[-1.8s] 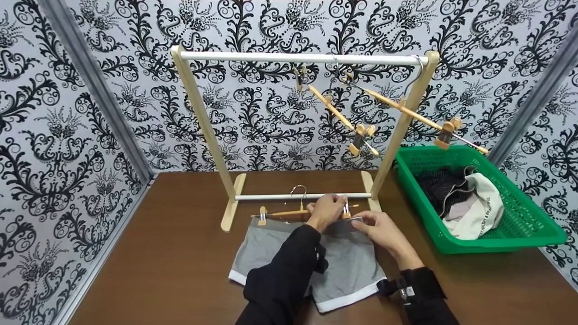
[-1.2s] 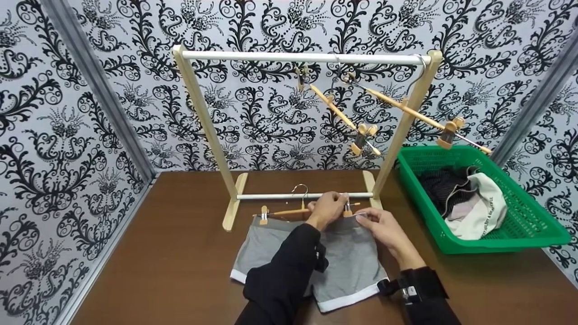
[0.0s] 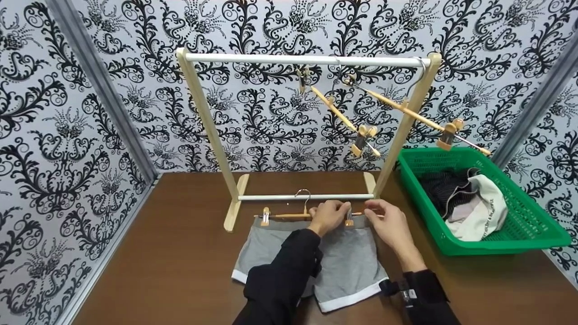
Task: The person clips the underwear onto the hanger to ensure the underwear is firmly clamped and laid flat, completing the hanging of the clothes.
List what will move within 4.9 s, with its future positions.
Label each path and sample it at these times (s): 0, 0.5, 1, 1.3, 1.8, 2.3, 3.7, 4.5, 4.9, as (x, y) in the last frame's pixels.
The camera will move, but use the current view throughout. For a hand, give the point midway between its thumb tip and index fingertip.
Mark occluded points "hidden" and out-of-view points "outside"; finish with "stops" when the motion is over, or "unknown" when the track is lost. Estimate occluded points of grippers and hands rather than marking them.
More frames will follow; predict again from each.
gray boxer briefs: (327, 260) (327, 260) (327, 260) (327, 260) (327, 260) (327, 260) (316, 248) (303, 215) (281, 220)
wooden clip hanger: (305, 216) (306, 218) (303, 218) (307, 219) (305, 219) (307, 220) (305, 198) (299, 168) (271, 149)
left hand: (351, 210) (348, 215) (337, 204) (311, 208) (303, 222) (304, 218) (302, 200) (302, 164) (278, 141)
right hand: (368, 210) (354, 231) (352, 224) (349, 231) (346, 238) (347, 239) (355, 208) (338, 194) (295, 188)

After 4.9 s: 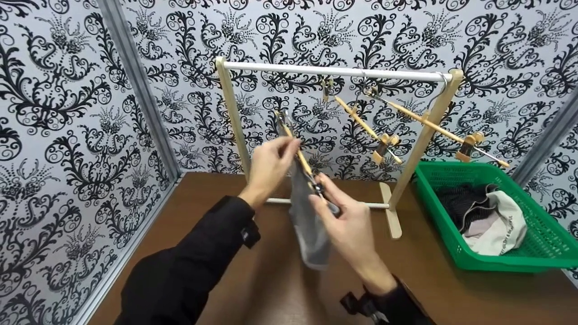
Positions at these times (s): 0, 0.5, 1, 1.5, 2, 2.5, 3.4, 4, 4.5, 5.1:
gray boxer briefs: (307, 215) (276, 216) (255, 196) (250, 191) (248, 194) (249, 194) (243, 160) stops
wooden clip hanger: (297, 152) (274, 132) (245, 118) (237, 113) stops
left hand: (302, 145) (278, 116) (249, 99) (240, 96) (239, 99) (239, 103) (222, 92) (352, 179) (446, 228) (472, 234)
right hand: (318, 188) (276, 167) (249, 145) (239, 136) (236, 137) (238, 138) (293, 176) (406, 204) (486, 175) (489, 198)

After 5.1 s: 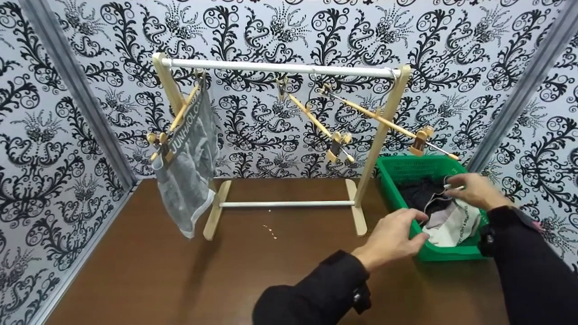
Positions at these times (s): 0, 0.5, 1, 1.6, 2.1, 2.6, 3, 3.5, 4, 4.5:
black pinstriped boxer briefs: (421, 195) (414, 195) (412, 194) (413, 192) (403, 181) (360, 205) (334, 240) (287, 245) (277, 243) (282, 242)
left hand: (430, 228) (425, 228) (421, 230) (412, 231) (406, 218) (368, 202) (333, 197) (272, 207) (243, 209) (237, 217)
right hand: (446, 190) (429, 212) (431, 208) (426, 179) (435, 151) (376, 182) (350, 202) (322, 230) (332, 227) (346, 211)

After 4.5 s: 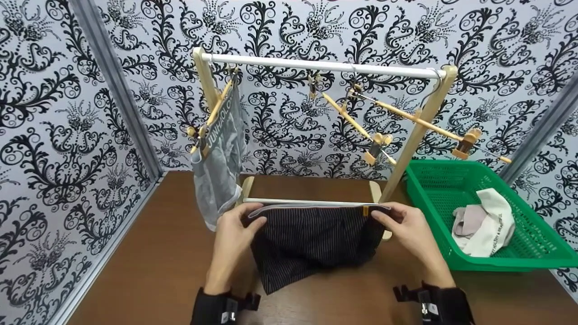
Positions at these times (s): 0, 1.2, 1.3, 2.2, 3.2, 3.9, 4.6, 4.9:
black pinstriped boxer briefs: (314, 241) (327, 249) (327, 250) (321, 261) (322, 269) stops
left hand: (265, 213) (253, 206) (254, 207) (262, 214) (291, 246) (293, 274) (291, 271) (293, 269)
right hand: (375, 213) (403, 214) (403, 216) (378, 221) (357, 245) (348, 272) stops

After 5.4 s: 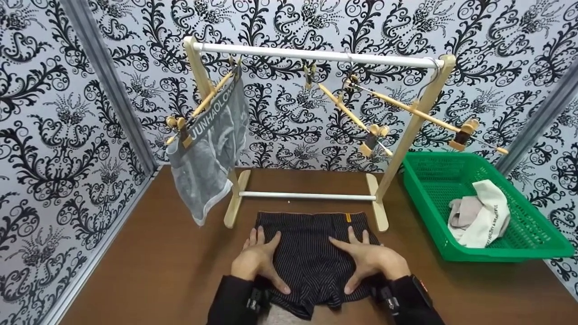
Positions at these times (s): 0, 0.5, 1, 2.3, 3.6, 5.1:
wooden clip hanger: (345, 109) (345, 109) (345, 109) (345, 110) (334, 138) (318, 197)
left hand: (285, 262) (284, 258) (296, 223) (357, 112) (328, 135) (268, 201)
right hand: (339, 267) (338, 265) (363, 198) (379, 140) (391, 166) (361, 196)

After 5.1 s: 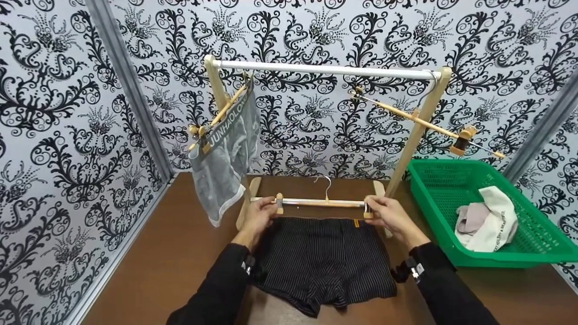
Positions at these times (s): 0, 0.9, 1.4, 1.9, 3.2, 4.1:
wooden clip hanger: (326, 202) (327, 215) stops
left hand: (278, 206) (285, 219) (285, 217) (294, 234) (275, 225) (274, 229)
right hand: (368, 202) (366, 215) (365, 215) (354, 245) (340, 226) (286, 217)

